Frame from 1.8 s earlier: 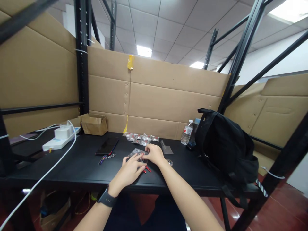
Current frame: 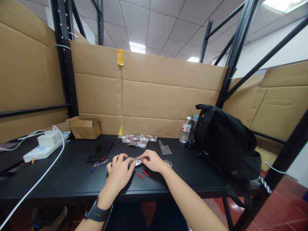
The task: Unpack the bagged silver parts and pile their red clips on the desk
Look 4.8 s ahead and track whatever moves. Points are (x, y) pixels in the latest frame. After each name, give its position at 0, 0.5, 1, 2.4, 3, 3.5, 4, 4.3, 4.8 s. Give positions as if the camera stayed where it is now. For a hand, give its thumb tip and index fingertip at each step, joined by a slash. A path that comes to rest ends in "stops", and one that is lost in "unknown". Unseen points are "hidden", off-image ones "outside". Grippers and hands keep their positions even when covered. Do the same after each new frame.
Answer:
bagged silver part with red clip: (138, 161) (131, 144) (112, 139) stops
bagged silver part with red clip: (141, 144) (141, 144) (140, 145) (147, 143) stops
round silver disc: (167, 164) (167, 164) (167, 164) hidden hidden (164, 158) (159, 146) (157, 140) (152, 141)
red loop clip: (146, 173) (146, 173) (146, 173) hidden hidden (140, 157) (139, 143) (143, 142) (145, 140)
left hand: (134, 162)/(134, 162) (125, 143)/(125, 146) (112, 136)/(109, 135) unknown
right hand: (144, 160)/(139, 160) (143, 152)/(140, 147) (151, 146)/(147, 146) (167, 149)/(166, 142) unknown

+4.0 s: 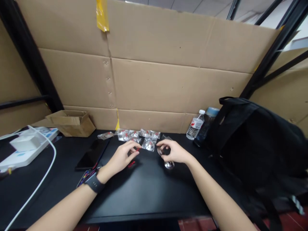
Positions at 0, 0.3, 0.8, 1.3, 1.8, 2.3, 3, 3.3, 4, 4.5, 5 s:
round silver disc: (162, 151) (160, 143) (155, 146) (150, 149) (149, 151) (148, 150) (149, 151) (149, 151) (148, 152) (151, 162) (150, 162)
red loop clip: (137, 151) (142, 152) (145, 146) (146, 151) (146, 150) (145, 149) (147, 152) (147, 152) (148, 153) (151, 159) (151, 159)
red loop clip: (131, 164) (131, 164) (131, 164) hidden hidden hidden hidden hidden hidden (132, 168) (137, 152)
left hand: (139, 151)/(142, 150) (143, 151)/(144, 145) (146, 148)/(147, 145) (148, 152)/(147, 152) (146, 151)/(147, 151) (146, 151)/(146, 151) (148, 153)/(146, 155) (148, 153)/(148, 153) (147, 152)/(148, 152) (134, 167)/(134, 168) (141, 154)/(139, 157)
right hand: (164, 157)/(157, 147) (158, 148)/(158, 138) (154, 154)/(153, 143) (150, 158)/(151, 147) (149, 159)/(150, 147) (148, 159)/(148, 146) (150, 159)/(147, 146) (149, 160)/(147, 146) (150, 154)/(150, 155) (154, 157)/(156, 158) (170, 143)/(173, 136)

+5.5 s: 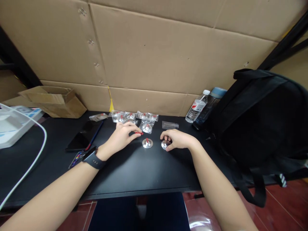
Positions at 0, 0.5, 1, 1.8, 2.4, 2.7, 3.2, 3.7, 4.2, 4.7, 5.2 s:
clear plastic bag: (170, 125) (170, 125) (170, 125) (170, 125) (170, 125) (170, 125) (170, 125) (170, 125) (170, 125) (170, 125) (162, 130)
round silver disc: (148, 143) (148, 143) (148, 143) (148, 143) (145, 141) (145, 141) (143, 142) (144, 130) (146, 134) (150, 132) (166, 130)
round silver disc: (166, 144) (163, 143) (145, 133) (146, 136) (154, 143) (155, 145) (157, 147) (158, 128) (148, 134) (151, 132) (167, 130)
red loop clip: (147, 141) (147, 141) hidden hidden hidden hidden hidden (141, 131) (143, 132) hidden hidden
red loop clip: (139, 132) (140, 131) (142, 133) (146, 134) (156, 140) (157, 142) (159, 144) (160, 126) (154, 132) (155, 133) (166, 129)
left hand: (141, 134)/(141, 134) (140, 131)/(141, 132) (143, 133)/(144, 133) (143, 133)/(144, 133) (144, 140)/(145, 142) (142, 139)/(146, 138) (143, 138)/(143, 141) (142, 130)/(141, 132) (145, 132)/(145, 135) (146, 132)/(145, 133) (141, 132)/(142, 129)
right hand: (167, 152)/(162, 142) (164, 149)/(158, 142) (145, 142)/(145, 127) (149, 136)/(148, 139) (158, 141)/(161, 143) (159, 144)/(157, 144) (161, 144)/(160, 147) (157, 127)/(156, 128) (151, 134)/(144, 129) (149, 137)/(147, 125) (164, 134)/(162, 128)

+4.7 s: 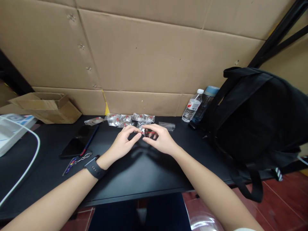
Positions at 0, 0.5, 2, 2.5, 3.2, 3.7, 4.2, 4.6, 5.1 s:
clear plastic bag: (167, 126) (157, 132) (144, 145) (145, 145) (145, 145) (147, 146) (144, 139) (144, 134) (144, 140)
round silver disc: (145, 133) (162, 131) (158, 148) (151, 148) (143, 138) (144, 138) (144, 138) (143, 131) (144, 139)
round silver disc: (147, 133) (163, 131) (159, 147) (152, 147) (143, 137) (144, 138) (144, 137) (143, 131) (144, 139)
red loop clip: (151, 134) (162, 130) (158, 146) (153, 146) (143, 138) (144, 138) (144, 138) (143, 131) (144, 134)
left hand: (141, 134)/(141, 135) (136, 134)/(138, 132) (147, 170)/(155, 156) (147, 170)/(155, 158) (145, 168)/(151, 158) (136, 155)/(143, 151) (136, 144)/(137, 146) (134, 141)/(134, 139) (139, 145)/(140, 139)
right hand: (145, 139)/(142, 127) (161, 135)/(158, 129) (158, 157)/(158, 150) (156, 149)/(153, 146) (146, 140)/(149, 135) (156, 143)/(151, 139) (150, 139)/(152, 140) (150, 138)/(152, 137) (148, 148)/(143, 137)

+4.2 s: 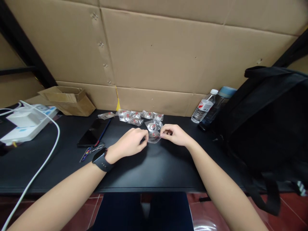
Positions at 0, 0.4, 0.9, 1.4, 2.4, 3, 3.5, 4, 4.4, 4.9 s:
clear plastic bag: (154, 135) (153, 131) (152, 136) (153, 135) (161, 133) stops
round silver disc: (154, 135) (152, 128) (152, 136) (153, 136) (162, 132) stops
round silver disc: (154, 134) (152, 128) (152, 136) (153, 135) (162, 132) stops
red loop clip: (154, 135) (152, 128) (153, 131) (154, 135) (162, 131) stops
left hand: (145, 140)/(146, 142) (144, 137)/(144, 135) (147, 141)/(149, 136) (147, 136)/(147, 139) (142, 140)/(146, 133) stops
right hand: (160, 136)/(161, 137) (159, 136)/(161, 135) (156, 145)/(152, 134) (158, 133)/(154, 136) (170, 130)/(170, 125) (170, 132)/(169, 126) unknown

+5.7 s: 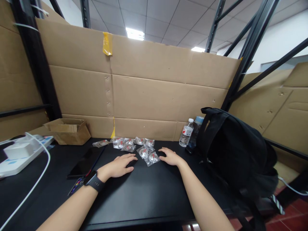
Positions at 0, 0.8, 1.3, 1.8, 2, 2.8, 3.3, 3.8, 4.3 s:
left hand: (132, 168)/(137, 160) (133, 168)/(137, 160) (132, 168)/(137, 160) (132, 168)/(137, 160) (132, 168)/(137, 159) (132, 168)/(137, 160) (132, 168)/(137, 160) (132, 168)/(137, 160) (139, 162)/(139, 147)

